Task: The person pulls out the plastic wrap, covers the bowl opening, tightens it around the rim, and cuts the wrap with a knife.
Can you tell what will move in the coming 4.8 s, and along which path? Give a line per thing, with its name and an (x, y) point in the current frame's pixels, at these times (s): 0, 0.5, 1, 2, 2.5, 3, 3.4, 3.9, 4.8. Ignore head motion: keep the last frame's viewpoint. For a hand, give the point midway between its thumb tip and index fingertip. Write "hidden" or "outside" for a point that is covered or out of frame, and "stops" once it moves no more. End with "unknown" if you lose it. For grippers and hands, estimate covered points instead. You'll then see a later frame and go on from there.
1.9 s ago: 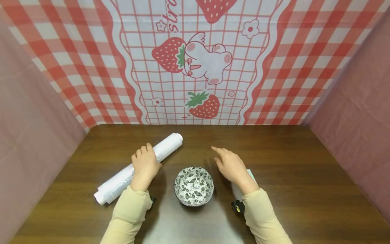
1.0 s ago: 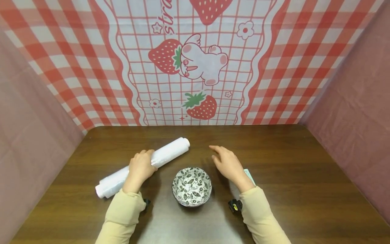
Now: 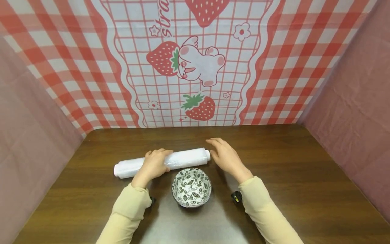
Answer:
roll of plastic wrap: (163, 163) (173, 163) (180, 162) (187, 160) stops
left hand: (175, 159) (183, 161) (190, 159) (175, 157) (177, 155) (177, 154) (176, 155) (176, 155) (172, 157)
right hand: (212, 145) (210, 149) (210, 156) (218, 157) (223, 156) (225, 158) (225, 158) (226, 158) (226, 144)

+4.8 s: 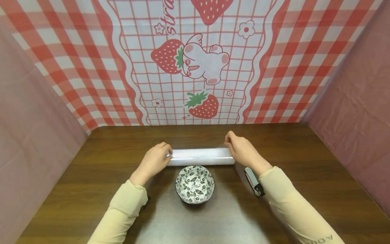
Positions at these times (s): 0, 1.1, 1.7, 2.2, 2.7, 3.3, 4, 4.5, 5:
left hand: (175, 154) (169, 150) (166, 148) (166, 148) (168, 152) (166, 148) (166, 143) (165, 137) (167, 126)
right hand: (229, 142) (225, 147) (224, 146) (225, 149) (225, 148) (225, 144) (226, 138) (226, 131) (229, 122)

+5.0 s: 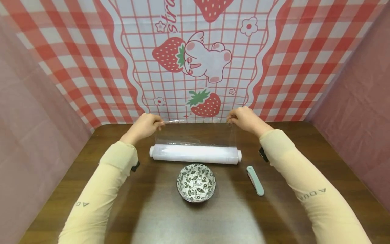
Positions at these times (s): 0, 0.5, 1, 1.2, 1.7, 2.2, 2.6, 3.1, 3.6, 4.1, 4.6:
left hand: (168, 124) (167, 114) (166, 107) (166, 109) (164, 114) (163, 126) (162, 135) (160, 149) (159, 164) (159, 174) (158, 182)
right hand: (231, 120) (232, 111) (233, 103) (234, 104) (235, 108) (239, 118) (241, 130) (243, 145) (241, 156) (241, 170) (243, 179)

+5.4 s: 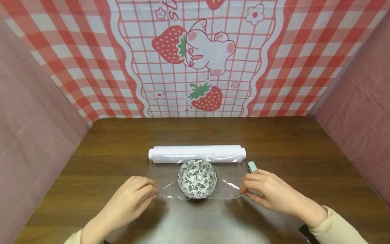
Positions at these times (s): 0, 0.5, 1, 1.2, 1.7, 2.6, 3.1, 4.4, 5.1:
left hand: (161, 193) (162, 200) (166, 199) (168, 198) (171, 193) (177, 183) (161, 176) (183, 180) (179, 182)
right hand: (245, 193) (245, 198) (243, 199) (242, 198) (238, 192) (228, 184) (237, 172) (215, 186) (220, 188)

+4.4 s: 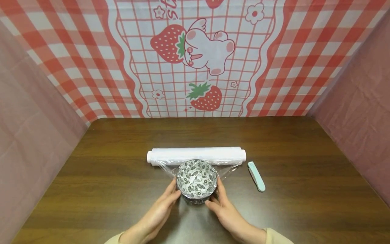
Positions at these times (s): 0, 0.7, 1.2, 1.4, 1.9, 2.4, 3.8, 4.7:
right hand: (215, 187) (220, 188) (217, 195) (216, 195) (217, 203) (213, 201) (229, 183) (222, 180)

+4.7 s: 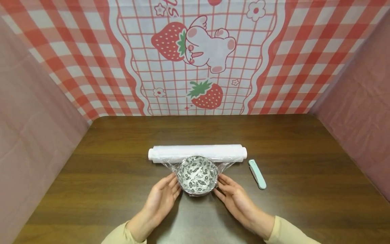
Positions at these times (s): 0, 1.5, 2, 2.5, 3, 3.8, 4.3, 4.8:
roll of plastic wrap: (197, 153) (197, 153) (196, 155) (197, 157) (210, 160) (229, 172) (229, 173) (230, 175)
black and white floral bowl: (197, 176) (198, 177) (197, 178) (197, 181) (199, 185) (192, 177) (191, 168) (193, 165)
left hand: (178, 173) (191, 182) (190, 183) (190, 186) (189, 186) (183, 167) (184, 156) (185, 153)
right hand: (223, 178) (208, 142) (195, 149) (195, 150) (208, 150) (226, 163) (230, 163) (230, 164)

